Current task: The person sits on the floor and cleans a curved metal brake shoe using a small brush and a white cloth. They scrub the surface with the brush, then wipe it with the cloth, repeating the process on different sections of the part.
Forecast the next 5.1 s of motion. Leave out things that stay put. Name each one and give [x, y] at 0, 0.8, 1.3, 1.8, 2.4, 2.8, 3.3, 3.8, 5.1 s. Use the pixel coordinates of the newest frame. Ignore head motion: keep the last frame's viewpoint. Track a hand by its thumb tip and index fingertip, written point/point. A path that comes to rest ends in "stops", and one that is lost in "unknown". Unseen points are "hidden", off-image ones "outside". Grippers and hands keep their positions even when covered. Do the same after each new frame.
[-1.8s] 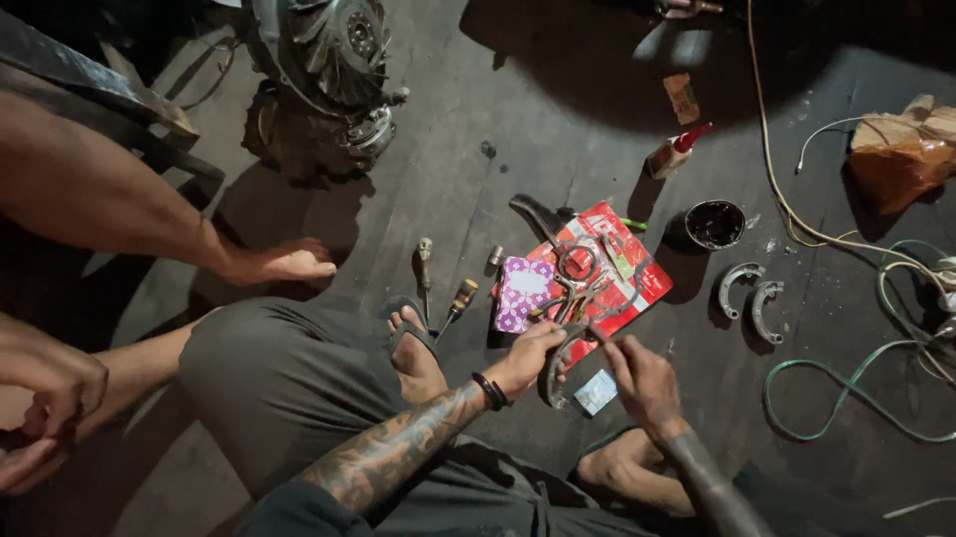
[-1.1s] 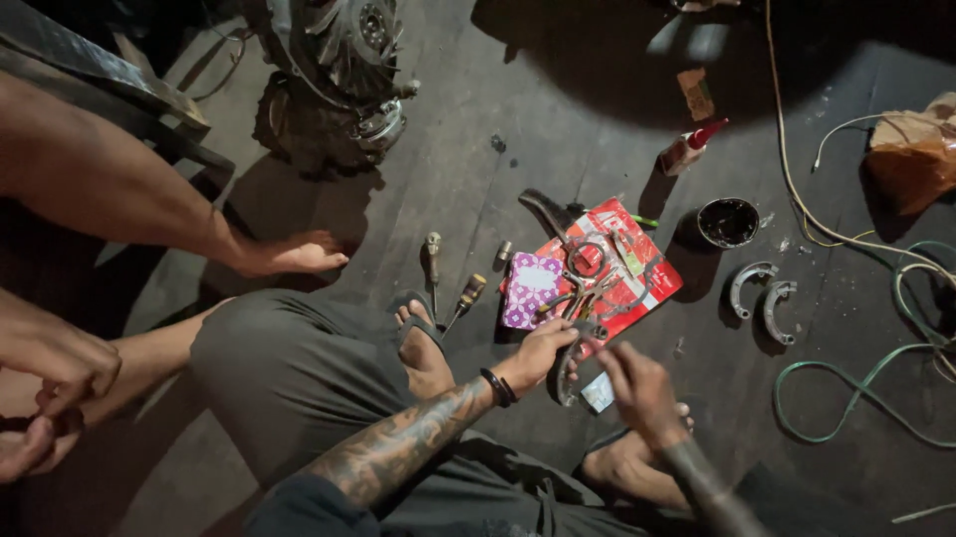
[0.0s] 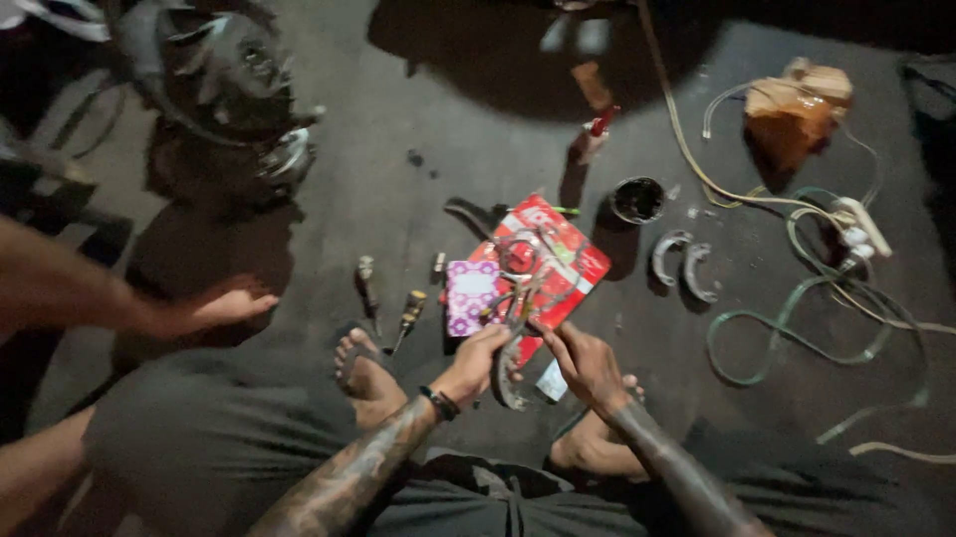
small brush: [544, 330] [536, 344] [551, 326] [545, 344] [531, 352] [550, 339] [543, 335] [555, 328] [565, 313]
left hand: [514, 337]/[515, 331] [516, 333]/[527, 332] [515, 330]/[523, 332] [517, 330]/[521, 335] [518, 331]/[520, 336] [517, 331]/[524, 329] [523, 325]/[528, 341] [517, 325]/[522, 332] [512, 324]/[526, 309]
right hand: [539, 336]/[553, 346] [540, 357]/[542, 354] [559, 335]/[569, 342] [545, 353]/[552, 351] [538, 365]/[542, 359] [556, 347]/[559, 349] [554, 354]/[559, 358] [563, 338]/[569, 343] [569, 325]/[574, 327]

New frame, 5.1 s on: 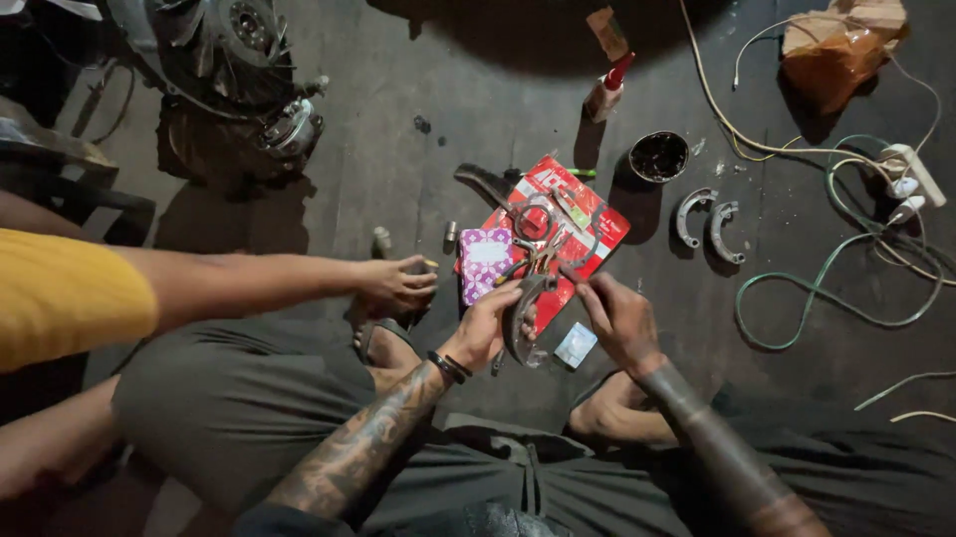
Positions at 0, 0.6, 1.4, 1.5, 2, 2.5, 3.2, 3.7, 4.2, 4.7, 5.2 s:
curved dark metal brake shoe: [517, 318] [515, 321] [518, 326] [515, 325] [521, 304] [530, 405] [545, 296] [523, 295] [533, 292] [580, 302] [575, 304]
small brush: [577, 279] [565, 288] [588, 298] [547, 324] [640, 256] [683, 325] [603, 242] [622, 194] [605, 232] [632, 252] [663, 203]
left hand: [522, 292]/[537, 277] [521, 295]/[534, 281] [525, 294]/[540, 287] [525, 299]/[540, 279] [521, 270]/[538, 254] [535, 352]/[574, 333] [556, 204]/[576, 226] [523, 209]/[559, 245] [553, 182]/[569, 237] [605, 208]/[629, 242] [583, 212]/[609, 248]
right hand: [580, 291]/[587, 293] [566, 298]/[578, 302] [584, 300]/[598, 311] [544, 332]/[558, 330] [645, 267]/[649, 263] [703, 333]/[707, 329] [631, 264]/[631, 225] [641, 206]/[648, 182] [624, 257]/[605, 219] [655, 262]/[636, 245] [679, 227]/[678, 192]

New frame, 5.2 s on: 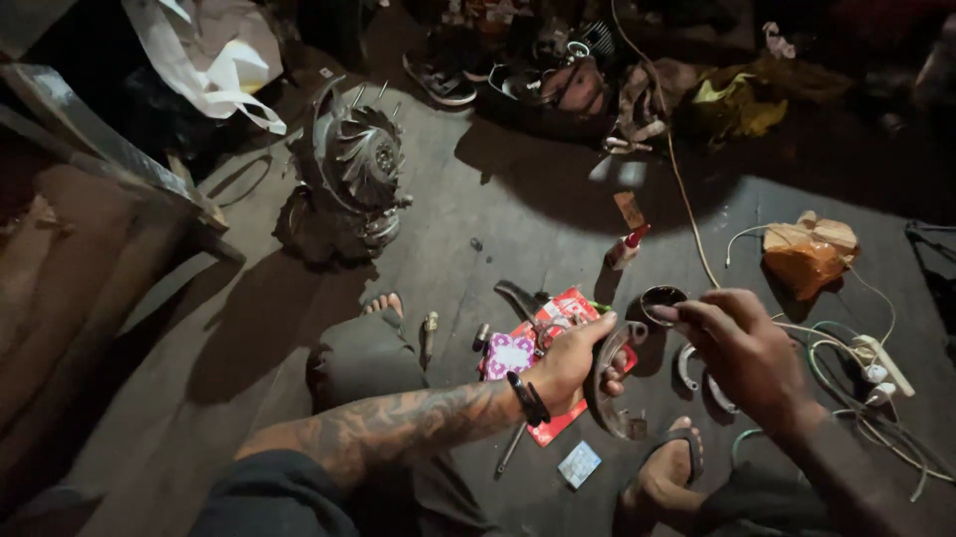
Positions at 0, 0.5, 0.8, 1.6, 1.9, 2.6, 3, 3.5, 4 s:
curved dark metal brake shoe: [600, 380] [598, 385] [593, 374] [573, 369] [587, 376] [585, 365] [571, 356] [569, 359] [587, 351]
small brush: [672, 313] [645, 345] [664, 339] [664, 306] [663, 302] [680, 300] [654, 328] [662, 304] [675, 318]
left hand: [614, 313]/[631, 342] [619, 322]/[636, 350] [603, 324]/[635, 344] [590, 327]/[611, 350] [603, 327]/[612, 358] [613, 315]/[620, 348] [593, 307]/[603, 336] [592, 313]/[598, 347] [614, 304]/[630, 328]
right hand: [682, 331]/[683, 307] [647, 352]/[642, 329] [659, 358]/[656, 333] [667, 322]/[666, 309] [665, 323]/[683, 316] [682, 312]/[684, 302] [661, 340]/[657, 326] [665, 333]/[676, 305] [680, 324]/[673, 314]

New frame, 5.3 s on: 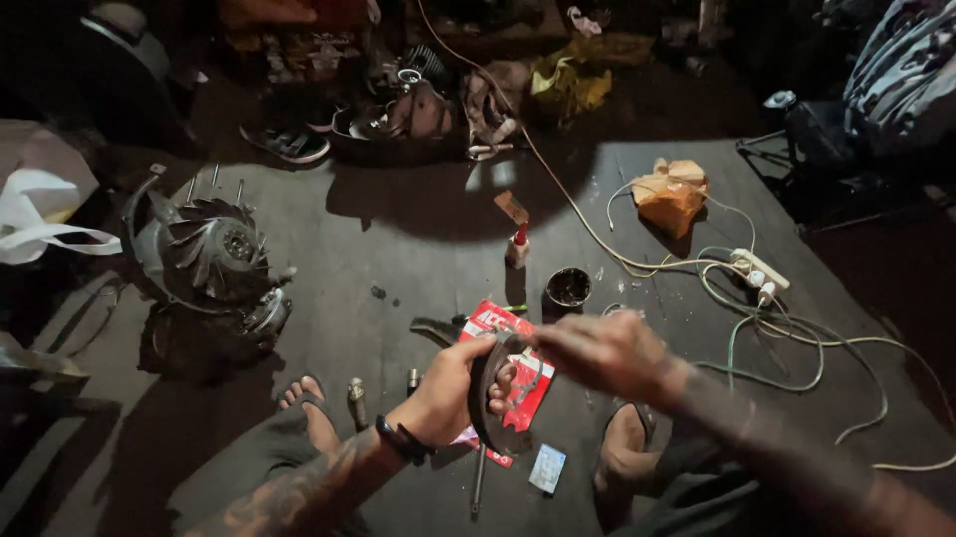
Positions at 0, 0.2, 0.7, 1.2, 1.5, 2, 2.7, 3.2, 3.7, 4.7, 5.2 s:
curved dark metal brake shoe: [482, 392] [482, 389] [479, 409] [474, 411] [477, 404] [477, 402] [480, 391] [478, 393] [478, 396] [479, 385] [495, 381]
small brush: [533, 340] [547, 319] [554, 332] [534, 368] [528, 344] [519, 346] [531, 312] [532, 312] [526, 326] [504, 351] [525, 305]
left hand: [495, 335]/[508, 370] [498, 336]/[503, 373] [495, 363]/[506, 391] [484, 369]/[498, 382] [492, 357]/[499, 387] [493, 353]/[503, 368] [493, 342]/[498, 350] [492, 340]/[498, 350] [494, 340]/[496, 361] [487, 335]/[502, 350] [497, 327]/[515, 344]
right hand: [541, 354]/[535, 337] [552, 335]/[538, 320] [558, 341]/[557, 330] [538, 374]/[535, 364] [532, 354]/[529, 349] [535, 353]/[523, 339] [545, 320]/[538, 304] [548, 322]/[539, 306] [538, 329]/[532, 319] [523, 356]/[509, 351] [542, 309]/[529, 299]

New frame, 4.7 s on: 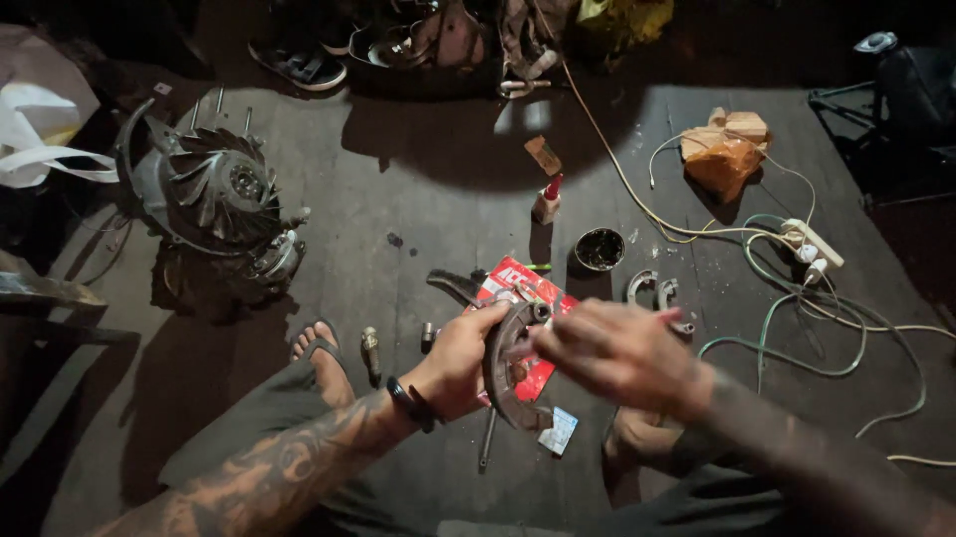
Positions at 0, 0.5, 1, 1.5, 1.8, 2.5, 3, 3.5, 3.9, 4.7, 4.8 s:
curved dark metal brake shoe: [499, 365] [516, 362] [541, 332] [535, 300] [528, 324] [541, 347] [532, 363] [541, 364] [547, 360] [537, 358] [539, 356]
small brush: [535, 345] [562, 291] [574, 288] [589, 288] [569, 339] [571, 320] [571, 351] [590, 319] [577, 349] [575, 347] [595, 303]
left hand: [511, 312]/[527, 330] [523, 304]/[542, 324] [550, 341]/[572, 302] [536, 326]/[532, 267] [537, 351]/[544, 301] [538, 381]/[559, 322] [526, 387]/[556, 340] [541, 387]/[561, 321] [542, 381]/[557, 319] [534, 339]/[556, 304] [536, 337]/[556, 299]
right hand: [556, 352]/[540, 345] [581, 297]/[567, 285] [585, 301]/[573, 287] [609, 289]/[599, 279] [581, 365]/[570, 339] [586, 340]/[576, 316] [566, 374]/[551, 355] [597, 342]/[585, 324] [595, 362]/[577, 341] [587, 371]/[569, 344] [607, 314]/[595, 300]

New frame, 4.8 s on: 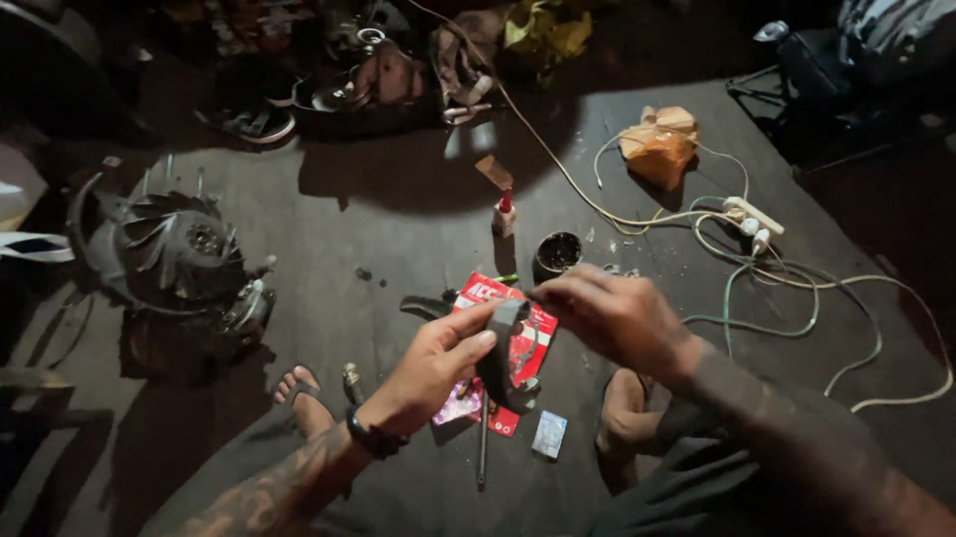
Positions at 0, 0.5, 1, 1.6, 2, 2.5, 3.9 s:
curved dark metal brake shoe: [499, 355] [501, 361] [492, 355] [492, 372] [490, 365] [492, 364] [480, 379]
small brush: [538, 295] [528, 322] [513, 350] [518, 324] [523, 314] [515, 321] [510, 337]
left hand: [492, 338]/[508, 300] [493, 338]/[511, 303] [484, 331]/[503, 297] [484, 327]/[506, 307] [486, 324]/[509, 306] [491, 337]/[507, 303] [486, 325]/[506, 327]
right hand: [550, 305]/[537, 293] [539, 342]/[518, 329] [518, 373]/[508, 354] [528, 349]/[516, 330] [528, 328]/[525, 314] [531, 338]/[520, 322] [523, 358]/[505, 339]

